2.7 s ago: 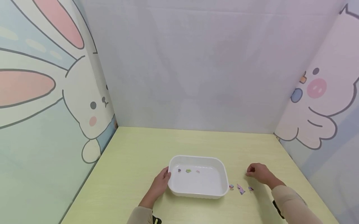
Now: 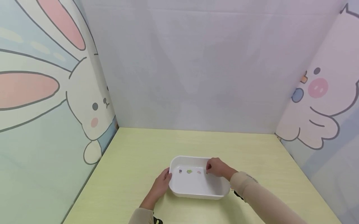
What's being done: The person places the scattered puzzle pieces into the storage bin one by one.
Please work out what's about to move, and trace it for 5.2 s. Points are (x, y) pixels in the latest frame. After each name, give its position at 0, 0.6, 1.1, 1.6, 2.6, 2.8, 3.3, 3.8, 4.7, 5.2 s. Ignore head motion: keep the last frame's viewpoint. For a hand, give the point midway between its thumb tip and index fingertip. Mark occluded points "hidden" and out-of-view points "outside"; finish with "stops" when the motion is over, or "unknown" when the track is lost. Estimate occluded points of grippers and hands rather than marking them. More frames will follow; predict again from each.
right hand: (208, 174) (208, 175) (208, 176) (210, 173) (222, 165) (225, 166) (231, 172) (235, 184) (233, 192) (234, 193)

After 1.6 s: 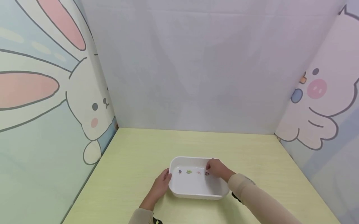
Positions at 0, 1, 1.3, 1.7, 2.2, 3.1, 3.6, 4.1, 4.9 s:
small purple and orange puzzle piece: (232, 188) (232, 188) (232, 188) (232, 188) (232, 188) (232, 189) (232, 189) (233, 185) (226, 166)
right hand: (209, 173) (221, 165) (225, 166) (231, 173) (234, 184) (233, 192) (234, 193) (235, 187) (228, 168)

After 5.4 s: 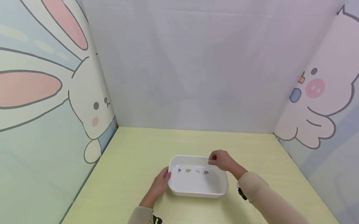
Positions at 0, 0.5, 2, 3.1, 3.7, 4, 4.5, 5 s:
small purple and orange puzzle piece: (209, 164) (195, 167) (182, 177) (180, 180) stops
right hand: (211, 164) (195, 168) (181, 178) (181, 182) (183, 177) (184, 174) (196, 165) (211, 163)

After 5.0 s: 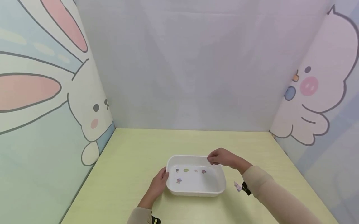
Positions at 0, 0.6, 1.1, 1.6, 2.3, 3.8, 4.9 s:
large pink and purple puzzle piece: (237, 187) (237, 187) (237, 187) (237, 187) (237, 186) (235, 183) (232, 174)
right hand: (210, 162) (230, 168) (236, 180) (237, 189) (238, 192) (236, 186) (232, 176)

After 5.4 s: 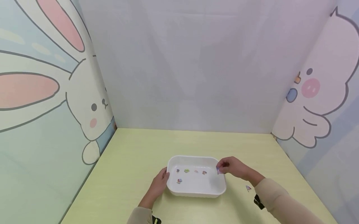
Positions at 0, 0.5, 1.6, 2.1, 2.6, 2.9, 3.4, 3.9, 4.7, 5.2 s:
large pink and purple puzzle piece: (219, 170) (203, 170) (189, 180) stops
right hand: (219, 172) (203, 171) (190, 182) (188, 184) (188, 178) (191, 176) (197, 171) (215, 166) (242, 176) (249, 184)

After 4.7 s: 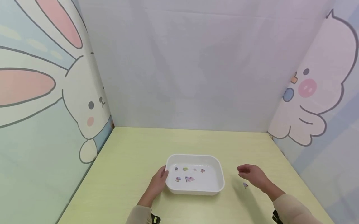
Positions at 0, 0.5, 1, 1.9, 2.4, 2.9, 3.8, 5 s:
small triangular purple puzzle piece: (245, 185) (245, 185) (245, 185) (244, 185) (241, 181) (235, 172) (202, 171) (201, 179)
right hand: (240, 174) (246, 181) (247, 187) (246, 188) (242, 184) (237, 175) (205, 174) (202, 182)

